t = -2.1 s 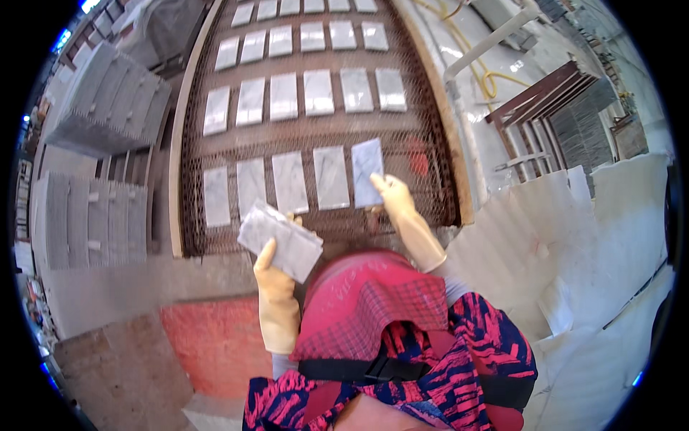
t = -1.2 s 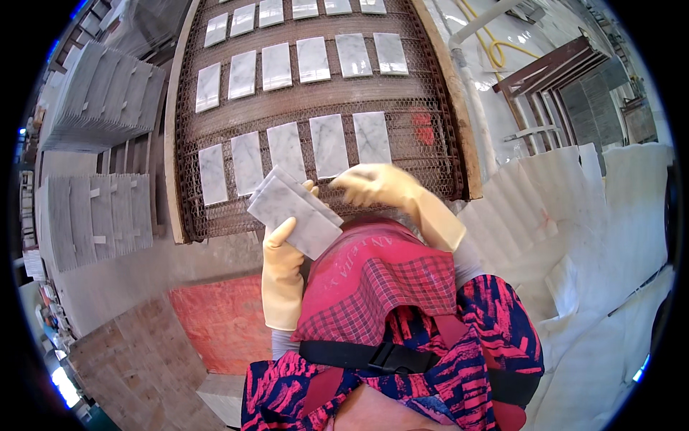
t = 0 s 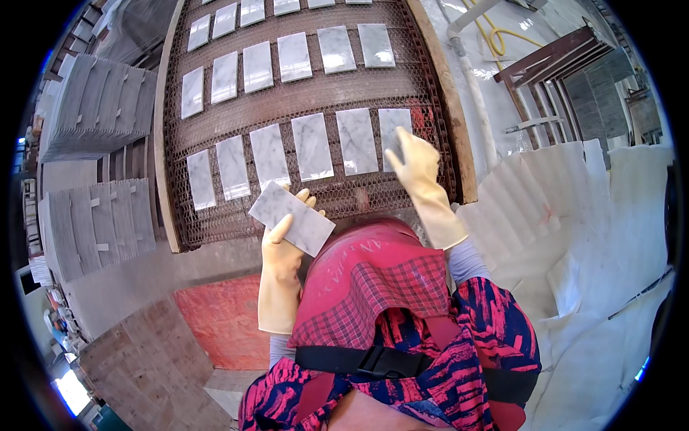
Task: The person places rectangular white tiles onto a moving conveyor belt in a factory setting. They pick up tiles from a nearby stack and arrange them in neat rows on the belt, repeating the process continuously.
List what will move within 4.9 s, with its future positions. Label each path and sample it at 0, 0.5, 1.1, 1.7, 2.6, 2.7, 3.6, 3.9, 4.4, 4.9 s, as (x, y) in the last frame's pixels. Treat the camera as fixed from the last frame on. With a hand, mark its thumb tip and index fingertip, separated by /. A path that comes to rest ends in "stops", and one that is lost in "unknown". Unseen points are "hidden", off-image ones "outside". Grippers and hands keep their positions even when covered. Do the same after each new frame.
white marble tile: (292, 219) (292, 216) (280, 229) (263, 234) (246, 226) (248, 230) (229, 254) (223, 244) stops
left hand: (288, 217)/(285, 188) (290, 216)/(285, 184) (278, 232)/(272, 199) (241, 236)/(253, 202) (243, 254)/(246, 229) (249, 253)/(247, 236) (214, 276)/(221, 258) (214, 262)/(216, 249) (217, 263)/(222, 249) (220, 262)/(225, 248)
right hand: (388, 152)/(399, 131) (377, 137)/(397, 105) (379, 133)/(400, 101) (282, 224)/(283, 219) (258, 235)/(271, 246) (261, 243)/(272, 253) (301, 224)/(299, 223) (302, 228)/(302, 224) (304, 234)/(306, 228) (367, 165)/(375, 144)

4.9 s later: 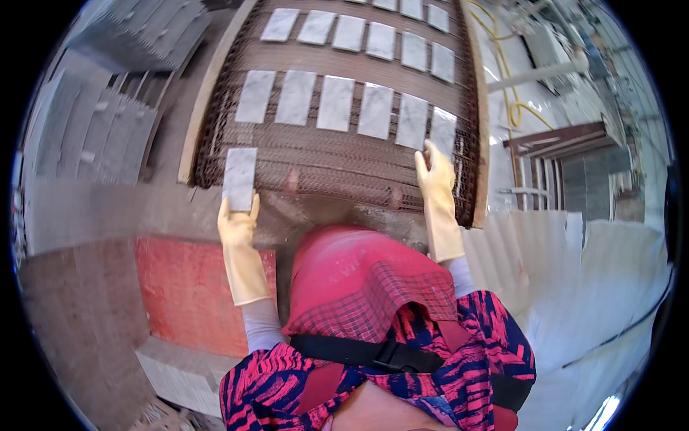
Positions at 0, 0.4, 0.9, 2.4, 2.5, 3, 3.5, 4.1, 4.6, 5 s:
white marble tile: (442, 134) (443, 133) (440, 131) (442, 118) stops
white marble tile: (239, 179) (241, 176) (241, 175) (232, 164) stops
left hand: (223, 198)/(233, 187) (228, 197)/(231, 186) (221, 194)/(231, 184) (215, 191)/(224, 185) (217, 187)/(225, 180) (225, 188)/(226, 182) (222, 186)/(229, 179) (250, 224)/(256, 222) (307, 272)/(325, 278) (281, 372)/(283, 361)
right hand: (416, 155)/(428, 140) (430, 155)/(444, 136) (427, 154)/(442, 135) (421, 156)/(421, 138) (421, 153)/(421, 135) (405, 153)/(405, 134) (390, 155)/(390, 137) (394, 172)/(392, 156) (376, 222)/(371, 206) (307, 357)/(294, 351)

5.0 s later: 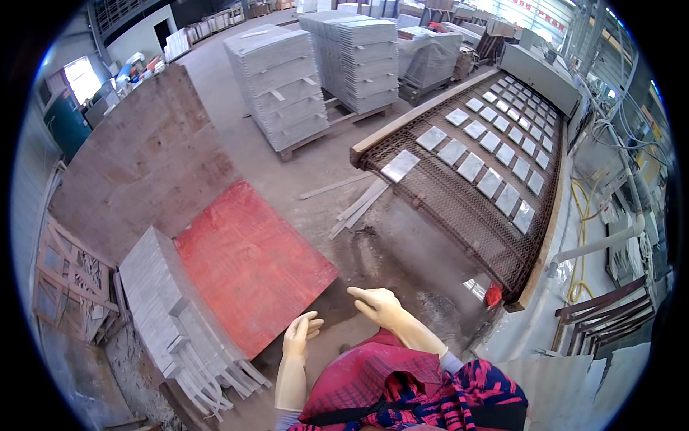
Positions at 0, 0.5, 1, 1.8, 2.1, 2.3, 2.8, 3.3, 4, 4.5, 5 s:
small stack of marble tiles: hidden hidden hidden hidden (172, 302) (172, 302) (171, 302) (170, 308) (217, 361) (216, 353) (250, 334)
left hand: (303, 317)/(312, 314) (256, 376)/(262, 368) (232, 366)/(239, 362) (198, 360)/(182, 353) (175, 344)/(170, 329) (179, 343)/(171, 329) (181, 344)/(172, 329) (180, 343)/(173, 330) (177, 343)/(171, 331) (214, 358)/(237, 355) (258, 340)/(273, 326)
right hand: (357, 303)/(352, 289) (277, 340)/(269, 330) (252, 325)/(245, 317) (218, 330)/(215, 323) (210, 321)/(207, 311) (195, 307)/(194, 292) (187, 303)/(189, 289) (187, 314)/(177, 295) (221, 367)/(233, 362) (224, 363)/(237, 355) (257, 347)/(283, 318)

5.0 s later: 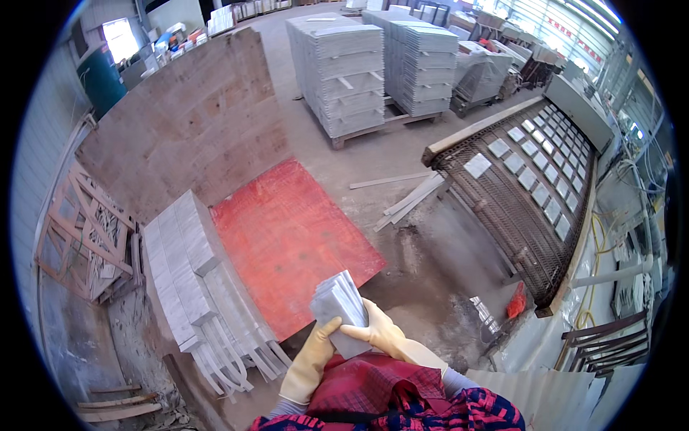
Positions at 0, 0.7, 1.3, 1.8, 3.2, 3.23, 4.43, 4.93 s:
small stack of marble tiles: (341, 312) (455, 237) (449, 198) (432, 210) (469, 198) (469, 198) (454, 204) (482, 189)
white marble tile: hidden hidden (497, 204) (498, 181) (497, 183) (497, 183) (499, 180) (503, 177)
left hand: (337, 319)/(345, 307) (435, 240)/(449, 244) (429, 205)/(436, 207) (413, 216)/(418, 213) (450, 196)/(453, 202) (450, 196)/(453, 202) (434, 204)/(441, 208) (466, 189)/(460, 185)
right hand: (344, 326)/(362, 300) (461, 242)/(457, 246) (501, 205)/(497, 209) (500, 182)/(497, 184) (517, 202)/(511, 206) (517, 202)/(511, 206) (484, 189)/(490, 178) (485, 186)/(480, 185)

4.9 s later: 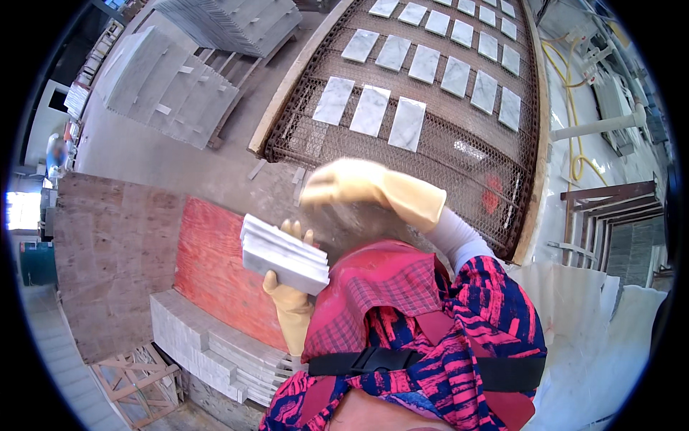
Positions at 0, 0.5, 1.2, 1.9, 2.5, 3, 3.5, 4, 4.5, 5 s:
small stack of marble tiles: (284, 254) (332, 212) (320, 220) (327, 212) (343, 213) (381, 181) (340, 186) (335, 201) (329, 203) (366, 200)
white marble tile: hidden (366, 181) (442, 133) (447, 122) stops
white marble tile: hidden hidden hidden (434, 155) (478, 139) stops
white marble tile: hidden hidden hidden hidden hidden (400, 147) (492, 152) (499, 149) (503, 158) (507, 157)
left hand: (263, 273)/(276, 226) (314, 208)/(335, 193) (309, 221)/(319, 209) (315, 208)/(324, 183) (332, 213)/(341, 182) (371, 169)/(386, 158) (321, 174)/(347, 161) (313, 189)/(331, 176) (309, 191)/(325, 178) (349, 185)/(371, 174)
right hand: (314, 195)/(317, 180) (366, 180)/(365, 186) (450, 127)/(449, 137) (442, 153)/(441, 153) (448, 172)/(450, 163) (414, 161)/(404, 160) (500, 152)/(501, 156) (509, 149)/(509, 150) (514, 160)/(517, 162) (382, 196)/(369, 192)

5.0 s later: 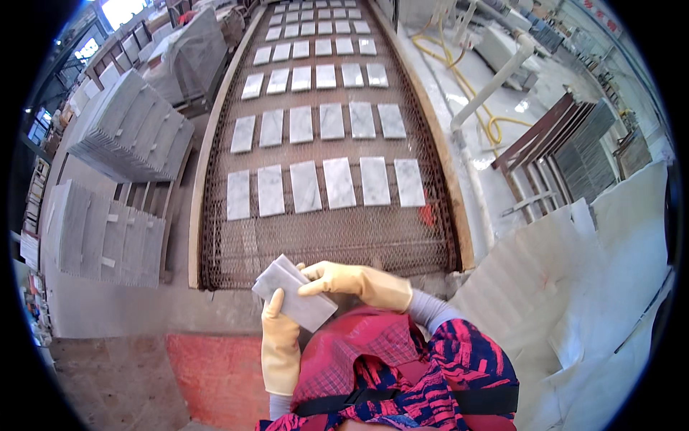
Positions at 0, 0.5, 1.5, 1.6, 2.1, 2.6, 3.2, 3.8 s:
small stack of marble tiles: (294, 293) (272, 275) (255, 280) (252, 278) (247, 269) (243, 268) (246, 261) (244, 260)
white marble tile: hidden hidden (315, 276) (316, 276) (282, 277) (275, 271) (272, 265) (273, 265)
left hand: (273, 289)/(290, 268) (279, 296)/(263, 273) (249, 288)/(249, 279) (247, 284)/(246, 276) (230, 278)/(232, 273) (248, 283)/(233, 275) (259, 279)/(243, 265) (256, 277)/(241, 264)
right hand: (304, 285)/(294, 285) (282, 267)/(274, 269) (322, 270)/(320, 267) (324, 270)/(322, 267) (285, 272)/(286, 272) (280, 267)/(277, 268) (287, 265)/(283, 265) (315, 270)/(307, 269)

